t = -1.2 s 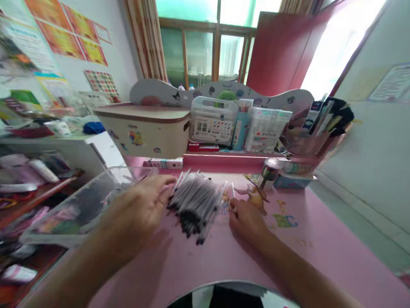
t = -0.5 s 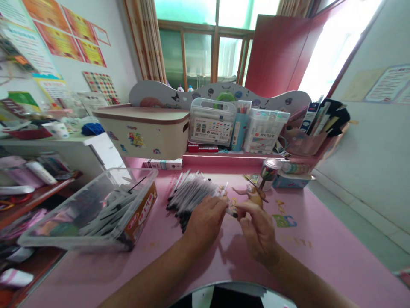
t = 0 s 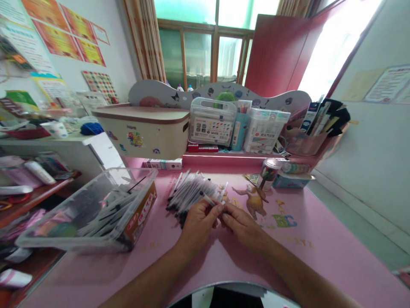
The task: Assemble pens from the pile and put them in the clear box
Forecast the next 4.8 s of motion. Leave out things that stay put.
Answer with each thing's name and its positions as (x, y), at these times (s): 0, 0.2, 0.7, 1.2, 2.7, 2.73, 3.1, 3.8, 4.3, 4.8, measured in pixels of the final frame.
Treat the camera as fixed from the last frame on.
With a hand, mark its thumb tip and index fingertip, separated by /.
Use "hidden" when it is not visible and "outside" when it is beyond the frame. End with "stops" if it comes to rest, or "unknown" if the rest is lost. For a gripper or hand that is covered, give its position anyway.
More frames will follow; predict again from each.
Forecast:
translucent gel pen: (215, 204) (213, 205) (211, 206) (213, 236) (205, 203) (206, 204) (206, 205) (203, 202) (176, 195) (205, 203)
left hand: (224, 204)/(223, 210) (222, 205)/(222, 213) (216, 199)/(217, 213) (228, 217)/(230, 232) (215, 198)/(216, 203) (215, 198)/(216, 204) (214, 199)/(215, 205) (209, 198)/(213, 204) (184, 190)/(186, 188) (218, 203)/(217, 203)
right hand: (221, 216)/(215, 221) (220, 217)/(214, 223) (222, 210)/(216, 216) (230, 202)/(237, 219) (227, 204)/(226, 208) (227, 203)/(226, 210) (228, 201)/(225, 209) (224, 209)/(226, 216) (229, 202)/(230, 207) (225, 204)/(225, 212)

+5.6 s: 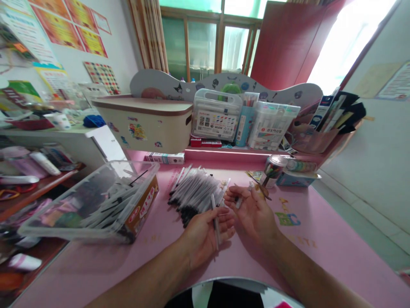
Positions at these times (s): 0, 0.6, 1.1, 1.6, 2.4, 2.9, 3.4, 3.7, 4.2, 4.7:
translucent gel pen: (215, 218) (218, 223) (124, 160) hidden hidden hidden hidden hidden hidden hidden
translucent gel pen: hidden hidden (211, 221) (218, 229) (234, 198) (225, 212) (215, 206) (213, 206) (211, 236) (213, 209)
thin black ink refill: (217, 214) (221, 225) (111, 151) hidden hidden hidden hidden hidden hidden hidden
left hand: (222, 210)/(226, 212) (221, 213)/(226, 213) (134, 163)/(142, 158) (146, 175)/(147, 172) (232, 219)/(233, 209) (225, 207)/(226, 201) (221, 202)/(220, 209) (221, 202)/(219, 208) (230, 215)/(221, 212) (226, 214)/(229, 207)
right hand: (251, 186)/(235, 191) (246, 196)/(229, 197) (226, 215)/(216, 217) (220, 221)/(218, 228) (232, 200)/(232, 195) (226, 209)/(221, 212) (223, 217)/(225, 226) (222, 217)/(217, 225) (232, 196)/(233, 215) (231, 193)/(237, 213)

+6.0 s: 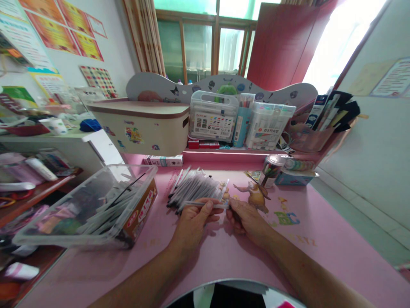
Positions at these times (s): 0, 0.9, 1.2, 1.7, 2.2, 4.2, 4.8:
translucent gel pen: (205, 204) (203, 204) (200, 201) (162, 191) (208, 216) hidden hidden
thin black ink refill: hidden hidden hidden (221, 187) (240, 191) hidden hidden
left hand: (216, 200)/(218, 204) (214, 199)/(216, 203) (209, 197)/(212, 203) (172, 185)/(176, 185) (211, 200)/(211, 216) (129, 168)/(134, 164) (231, 205)/(233, 200)
right hand: (230, 198)/(228, 214) (227, 201)/(229, 212) (233, 214)/(233, 205) (231, 199)/(236, 205) (235, 207)/(236, 199) (228, 211)/(218, 209) (226, 209)/(221, 214)

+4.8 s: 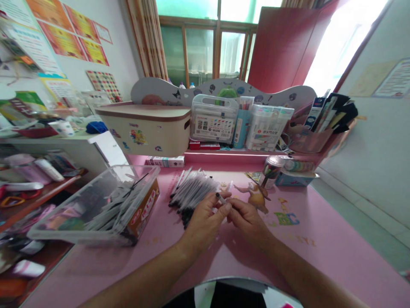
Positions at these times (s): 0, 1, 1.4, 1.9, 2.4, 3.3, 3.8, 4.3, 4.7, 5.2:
translucent gel pen: (224, 202) (213, 206) (215, 236) (212, 208) (207, 203) (206, 203) (206, 203) (203, 200) (170, 190) (202, 202)
thin black ink refill: hidden hidden hidden hidden hidden hidden hidden hidden (221, 193) (209, 217)
left hand: (231, 205)/(233, 200) (217, 196)/(219, 209) (233, 216)/(228, 215) (226, 207)/(229, 205) (218, 198)/(221, 203) (217, 198)/(220, 203) (217, 198)/(221, 203) (213, 195)/(215, 203) (177, 184)/(182, 184) (211, 196)/(212, 211)
right hand: (225, 208)/(221, 213) (220, 215)/(218, 224) (232, 196)/(237, 215) (231, 194)/(235, 211) (231, 198)/(235, 216) (228, 204)/(231, 209) (230, 198)/(228, 210) (230, 210)/(229, 209) (230, 198)/(232, 205) (229, 199)/(229, 204)

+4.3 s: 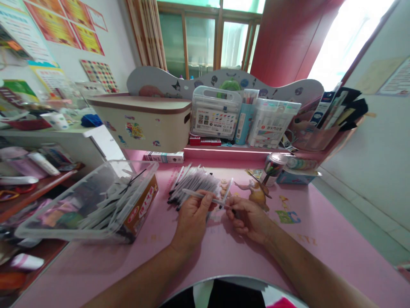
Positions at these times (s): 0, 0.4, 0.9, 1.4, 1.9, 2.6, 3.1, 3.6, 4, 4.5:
translucent gel pen: (204, 198) (169, 187) (202, 200) (218, 229) (217, 222) (131, 178) hidden hidden hidden hidden
translucent gel pen: (227, 192) (227, 192) (227, 192) (227, 192) (227, 192) (231, 200) (232, 202) (226, 203) (218, 205) (213, 208)
thin black ink refill: hidden (222, 190) (209, 215) hidden hidden hidden hidden hidden hidden hidden
left hand: (214, 193)/(216, 201) (177, 181)/(182, 181) (212, 194)/(213, 209) (224, 217)/(229, 216) (223, 212)/(227, 215) (148, 187)/(146, 179) (104, 181)/(102, 167) (170, 211)/(179, 199) (229, 211)/(225, 200) (225, 203)/(222, 209)
right hand: (231, 208)/(229, 207) (231, 196)/(233, 203) (230, 196)/(230, 202) (239, 205)/(223, 207) (241, 193)/(231, 198) (235, 206)/(225, 199) (236, 204)/(229, 205) (235, 206)/(231, 207) (225, 207)/(221, 207) (220, 217)/(220, 227)

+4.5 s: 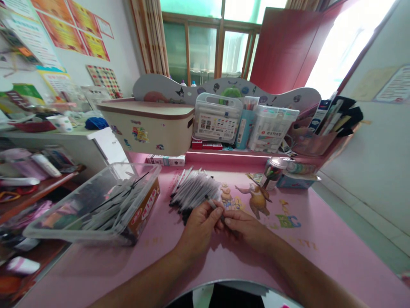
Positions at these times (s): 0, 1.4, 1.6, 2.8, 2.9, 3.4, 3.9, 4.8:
translucent gel pen: (217, 210) (208, 237) (211, 216) (208, 204) (208, 204) (206, 203) (204, 202) (167, 189)
left hand: (226, 206)/(224, 212) (227, 214)/(225, 215) (226, 217)/(226, 209) (216, 199)/(217, 203) (216, 198)/(217, 203) (214, 198)/(215, 203) (212, 199)/(213, 207) (177, 182)/(178, 182)
right hand: (222, 220)/(221, 230) (232, 200)/(238, 222) (233, 197)/(238, 216) (229, 205)/(231, 207) (232, 198)/(231, 212) (228, 204)/(233, 214) (227, 211)/(229, 214) (230, 203)/(233, 211)

